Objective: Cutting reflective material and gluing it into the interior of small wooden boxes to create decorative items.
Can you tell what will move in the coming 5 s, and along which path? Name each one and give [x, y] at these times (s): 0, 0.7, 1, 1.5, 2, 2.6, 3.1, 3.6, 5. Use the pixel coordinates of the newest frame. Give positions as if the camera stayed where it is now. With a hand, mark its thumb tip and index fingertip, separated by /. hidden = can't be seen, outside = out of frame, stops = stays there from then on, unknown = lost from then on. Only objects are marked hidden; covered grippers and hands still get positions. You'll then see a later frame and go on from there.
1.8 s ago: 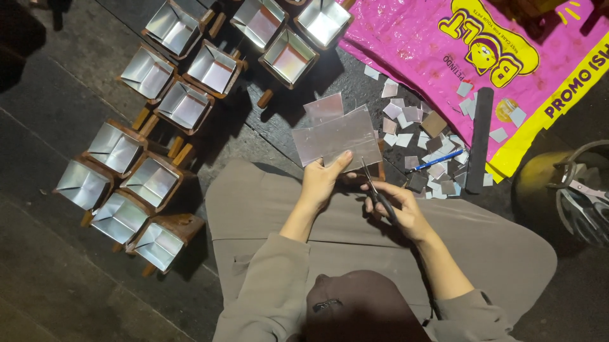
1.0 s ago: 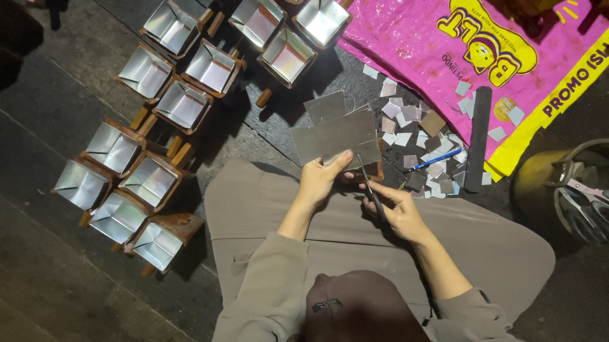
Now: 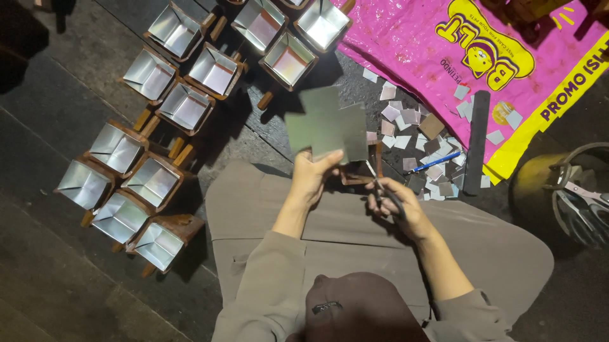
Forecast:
cross-shaped reflective sheet: [326, 128] [360, 127] [360, 127] [360, 127] [363, 125] [369, 130] [369, 155] [375, 164] outside
black-handled scissors: [382, 189] [375, 193] [375, 195] [375, 195] [375, 192] [375, 189] [387, 186] [384, 210] [477, 251]
left hand: [344, 147]/[331, 148] [349, 160]/[345, 155] [351, 161]/[347, 155] [351, 161]/[347, 156] [351, 161]/[345, 163] [349, 156]/[349, 163] [376, 168]/[365, 193] [369, 183]/[367, 186] outside
right hand: [386, 199]/[369, 185] [377, 205]/[366, 187] [374, 207]/[365, 186] [372, 206]/[365, 184] [372, 205]/[367, 184] [371, 202]/[367, 180] [369, 185]/[386, 175] [398, 198]/[387, 200] [486, 268]/[491, 235]

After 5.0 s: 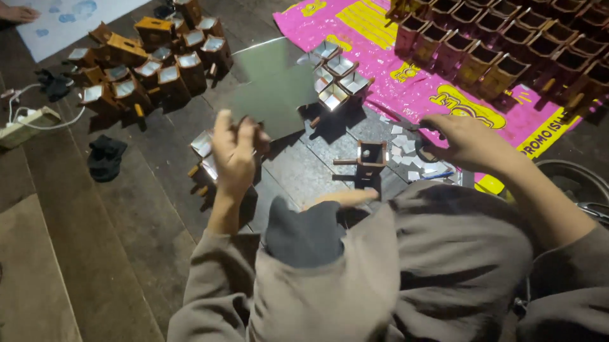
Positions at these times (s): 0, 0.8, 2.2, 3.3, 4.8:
cross-shaped reflective sheet: [269, 90] [185, 146] [319, 91] [388, 174] [384, 174]
black-handled scissors: [422, 139] hidden [409, 164] [447, 182] [473, 168]
unlined wooden box with peg: [371, 155] [371, 155] [388, 172] [388, 124] [388, 124]
left hand: [250, 121]/[253, 118] [156, 141]/[163, 149] [316, 105]/[314, 105] [377, 183]/[373, 168] [377, 190]/[369, 169]
right hand: [431, 151]/[424, 125] [513, 216]/[513, 188] [401, 178]/[412, 159] [448, 188]/[463, 172] [421, 202]/[432, 194]

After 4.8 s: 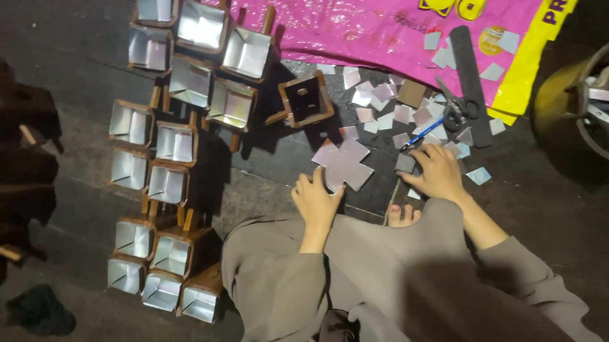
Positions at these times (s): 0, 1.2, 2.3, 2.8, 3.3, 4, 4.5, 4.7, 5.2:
cross-shaped reflective sheet: [343, 164] [346, 166] [346, 169] [349, 181] [358, 171] [361, 171] stops
small dark gray square template: [405, 163] [354, 156] hidden hidden [350, 174] [355, 170] stops
left hand: [345, 191]/[322, 169] [354, 181]/[342, 165] [356, 179]/[344, 166] [349, 174]/[339, 162] [347, 178]/[334, 171] [360, 180]/[349, 165] [363, 180]/[352, 164] [362, 180]/[351, 165] [358, 167]/[345, 147]
right hand: [402, 176]/[412, 155] [358, 159]/[357, 145] [362, 160]/[357, 155] [357, 167]/[348, 162] [372, 162]/[376, 149] [371, 163]/[371, 151] [366, 172]/[360, 165] [369, 167]/[366, 160] [389, 171]/[391, 165]

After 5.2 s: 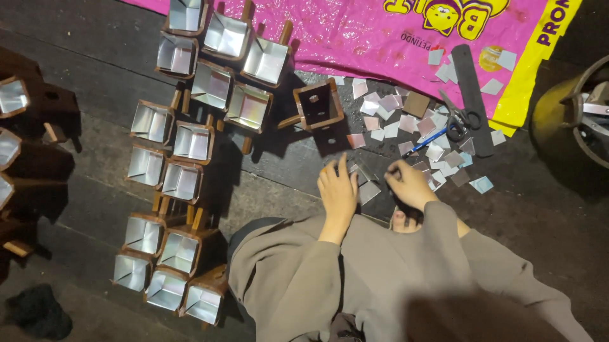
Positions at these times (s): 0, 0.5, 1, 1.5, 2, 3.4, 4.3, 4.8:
cross-shaped reflective sheet: [361, 181] [361, 175] [364, 172] [365, 174] [361, 177] [367, 172] [370, 171] [379, 161]
left hand: [357, 174]/[345, 155] [345, 187]/[328, 175] [363, 182]/[353, 165] [365, 181]/[355, 165] [363, 182]/[354, 166] [360, 184]/[356, 166] [363, 183]/[362, 168] [363, 177]/[360, 160]
right hand: [386, 180]/[389, 174] [372, 158]/[380, 147] [376, 163]/[374, 149] [376, 164]/[375, 150] [367, 170]/[370, 166] [384, 168]/[382, 161] [381, 168]/[379, 161] [402, 163]/[402, 158]

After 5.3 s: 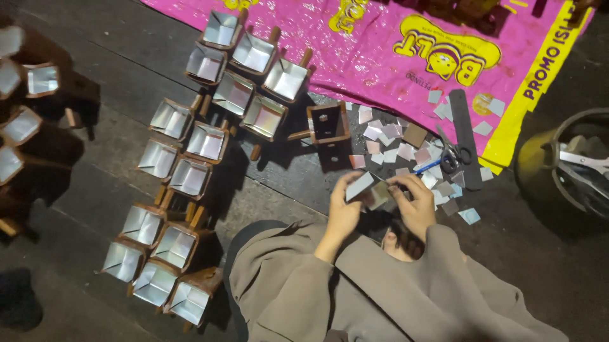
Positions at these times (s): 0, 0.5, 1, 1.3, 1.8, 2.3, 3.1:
cross-shaped reflective sheet: [369, 191] [359, 194] [354, 196] [357, 197] [356, 198] stops
left hand: [360, 201]/[360, 174] [360, 205]/[352, 189] [360, 197]/[354, 189] [360, 199]/[355, 193] [365, 198]/[356, 195] stops
right hand: [392, 187]/[389, 183] [381, 186]/[373, 185] [381, 191]/[371, 195] [385, 189]/[371, 196] [383, 189]/[376, 199] [385, 193]/[381, 198] [387, 182]/[387, 172]

